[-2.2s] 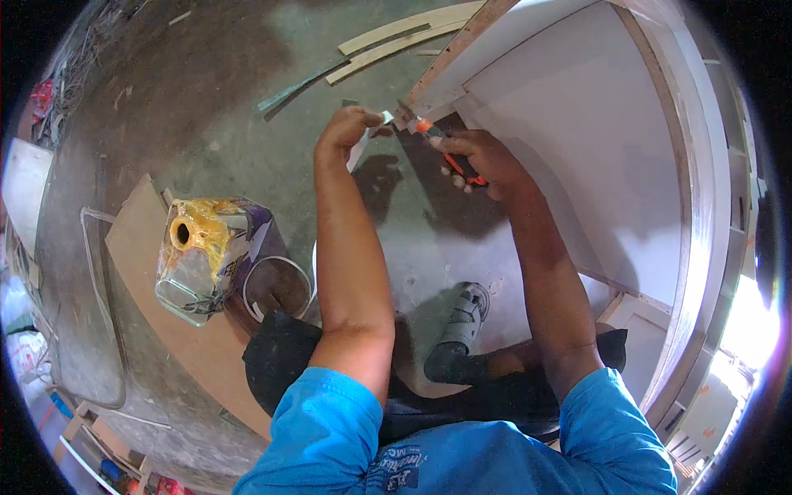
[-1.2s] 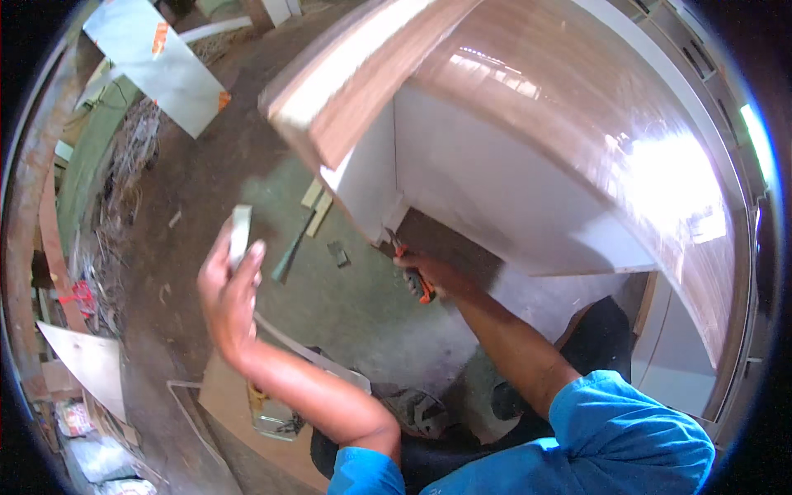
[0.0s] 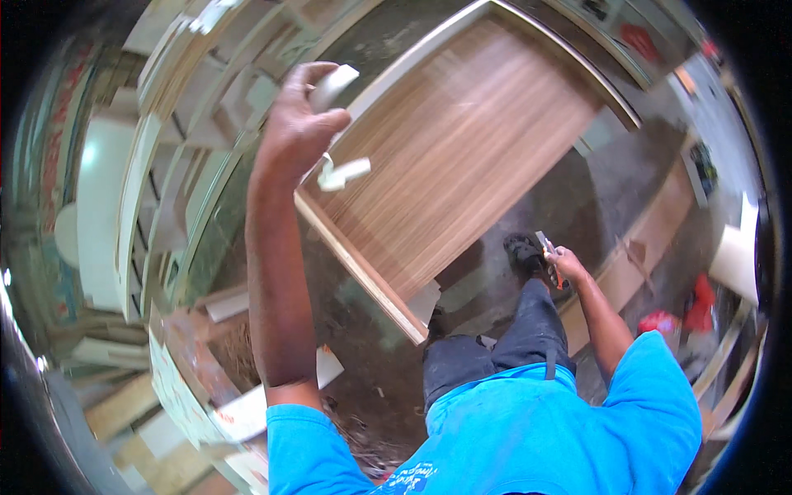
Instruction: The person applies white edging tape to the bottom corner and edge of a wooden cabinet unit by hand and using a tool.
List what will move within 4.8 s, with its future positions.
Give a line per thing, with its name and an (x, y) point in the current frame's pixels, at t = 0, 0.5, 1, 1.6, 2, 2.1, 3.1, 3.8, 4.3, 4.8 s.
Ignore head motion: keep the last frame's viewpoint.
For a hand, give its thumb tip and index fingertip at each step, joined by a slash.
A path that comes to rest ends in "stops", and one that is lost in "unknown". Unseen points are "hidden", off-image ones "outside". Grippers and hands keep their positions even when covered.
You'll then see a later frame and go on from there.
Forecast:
orange and black utility knife: (552, 259) (491, 321) (452, 321) (440, 320) (434, 324) (428, 324) (425, 316) (431, 311) (421, 311) (419, 311)
curled white edging tape strip: (332, 171) (381, 139) stops
left hand: (340, 122)/(333, 76) (432, 219)/(414, 190) (457, 220)/(446, 196) (452, 220)/(439, 196) stops
right hand: (545, 255)/(547, 258) (493, 317)/(486, 318) (457, 311)/(452, 310) (442, 311)/(439, 310) (437, 312)/(435, 312) (433, 313)/(433, 313) (431, 307)/(432, 310) (437, 306)/(431, 308) (428, 305)/(423, 310) (427, 307)/(425, 311)

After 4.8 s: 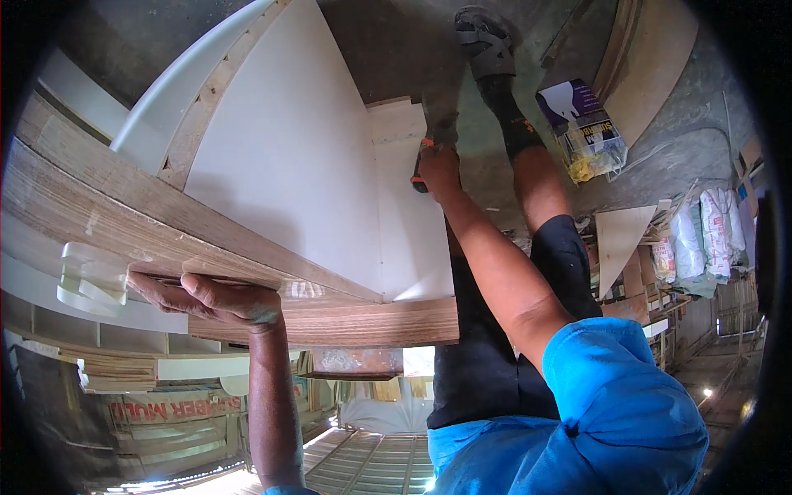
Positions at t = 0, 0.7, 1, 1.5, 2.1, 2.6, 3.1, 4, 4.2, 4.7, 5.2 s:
orange and black utility knife: (422, 162) (412, 157) (418, 152) (404, 148) (402, 148) (397, 150) (398, 152) (390, 162) (382, 154) (384, 154) (398, 154)
right hand: (424, 147)/(429, 150) (409, 147)/(415, 151) (411, 151)/(419, 155) (401, 145)/(410, 148) (395, 148)/(403, 149) (393, 150)/(402, 152) (393, 153)/(401, 155) (387, 157)/(393, 162) (380, 150)/(388, 154) (379, 151)/(389, 151) (392, 149)/(396, 151)

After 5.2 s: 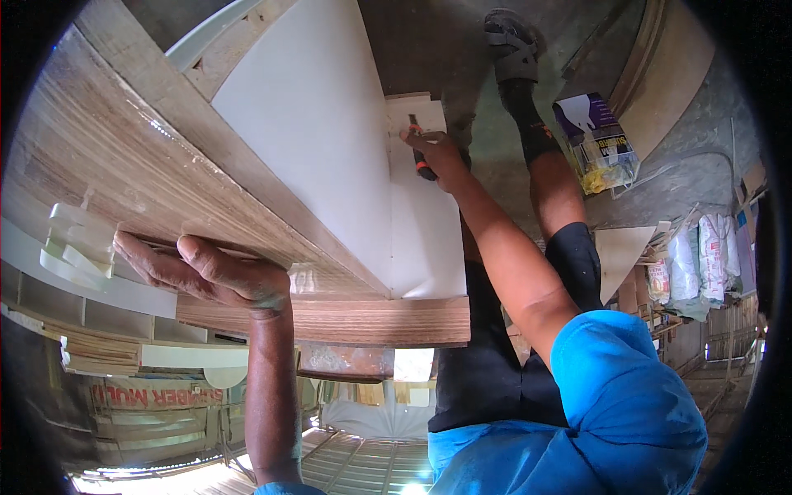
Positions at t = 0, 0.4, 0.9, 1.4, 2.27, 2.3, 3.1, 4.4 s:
orange and black utility knife: (418, 147) (413, 156) (403, 153) (401, 157) (416, 96) (423, 90) (427, 125) (353, 303)
curled white edging tape strip: (77, 251) (77, 251) (77, 251) (77, 251) (77, 251) (77, 251) hidden (144, 342)
left hand: (190, 243)/(126, 224) (187, 242)/(125, 221) (193, 240)/(127, 221) (190, 238)/(125, 227) (186, 237)/(126, 217) (187, 232)/(127, 210) (191, 233)/(126, 213) (156, 347)/(156, 334)
right hand: (414, 140)/(416, 144) (416, 146)/(411, 145) (403, 159)/(409, 143) (409, 148)/(407, 144) (402, 112)/(415, 108) (414, 101)/(426, 99) (442, 149)/(437, 121) (406, 323)/(414, 294)

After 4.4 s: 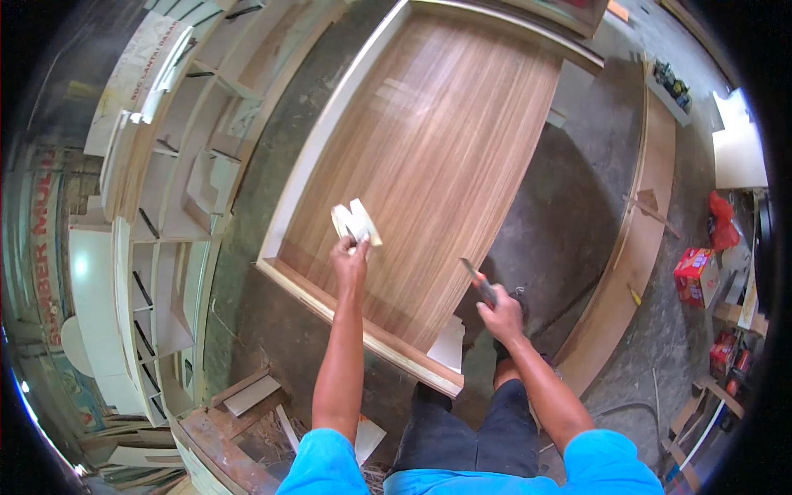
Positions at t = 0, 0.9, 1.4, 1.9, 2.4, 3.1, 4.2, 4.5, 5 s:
orange and black utility knife: (483, 286) (477, 248) (474, 226) (474, 226) (474, 226) (474, 226) hidden hidden hidden
curled white edging tape strip: (355, 225) (490, 348) (707, 285) hidden hidden (655, 100) (551, 125) (558, 126) (534, 117)
left hand: (371, 234)/(369, 234) (492, 392)/(495, 380) (666, 251)/(671, 247) (613, 106)/(633, 112) (617, 118)/(596, 122) (631, 85)/(633, 90) (454, 66)/(459, 67) (447, 63)/(453, 64) (445, 62)/(449, 63)
right hand: (489, 302)/(496, 294) (542, 345)/(534, 338) unknown

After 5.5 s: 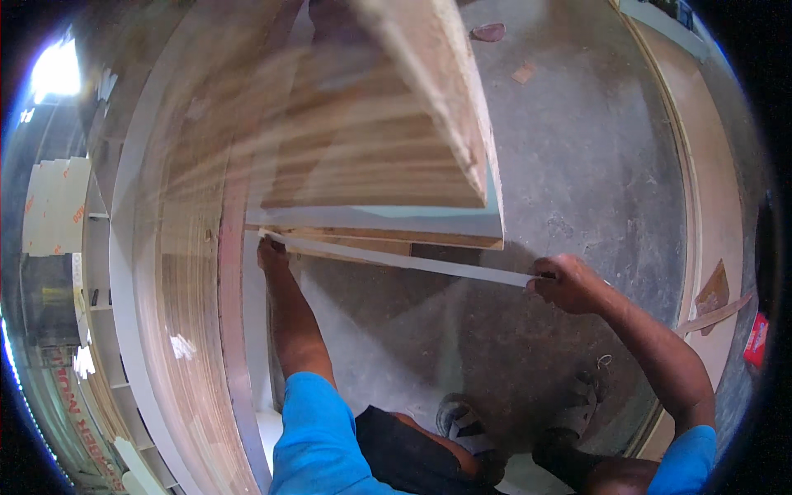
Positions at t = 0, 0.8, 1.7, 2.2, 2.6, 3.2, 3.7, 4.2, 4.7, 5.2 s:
curled white edging tape strip: (415, 264) (432, 242) (424, 243) (419, 241) (419, 240) (419, 236) (409, 236) (417, 233) (419, 232) (413, 234)
left hand: (255, 233)/(258, 230) (289, 244)/(285, 246) (262, 228)/(261, 224) (260, 226)/(261, 222) (260, 225)/(266, 225) (256, 225)/(264, 223) (251, 225)/(252, 229) (270, 229)/(266, 234) stops
right hand: (534, 286)/(536, 284) (555, 272)/(563, 275) (548, 273)/(554, 274) (539, 271)/(543, 272) (534, 268)/(541, 268) (536, 264)/(543, 268) (535, 266)/(540, 271) (538, 258)/(542, 265) stops

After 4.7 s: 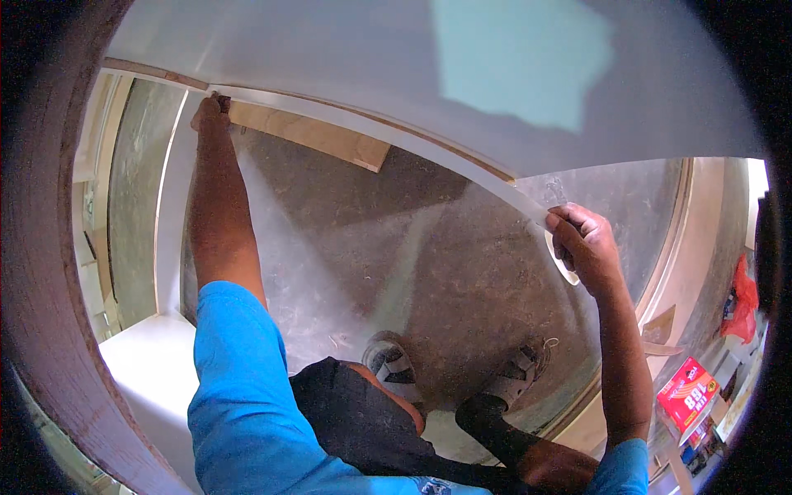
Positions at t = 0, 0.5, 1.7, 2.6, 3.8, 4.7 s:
left hand: (215, 98)/(210, 98) (211, 99)/(203, 100) (235, 102)/(226, 95) (232, 91)/(220, 85) (212, 98)/(207, 84) (246, 112)/(242, 88)
right hand: (550, 218)/(547, 227) (550, 217)/(545, 225) (550, 208)/(546, 217) (550, 206)/(544, 216) (548, 206)/(543, 215) (550, 211)/(550, 207)

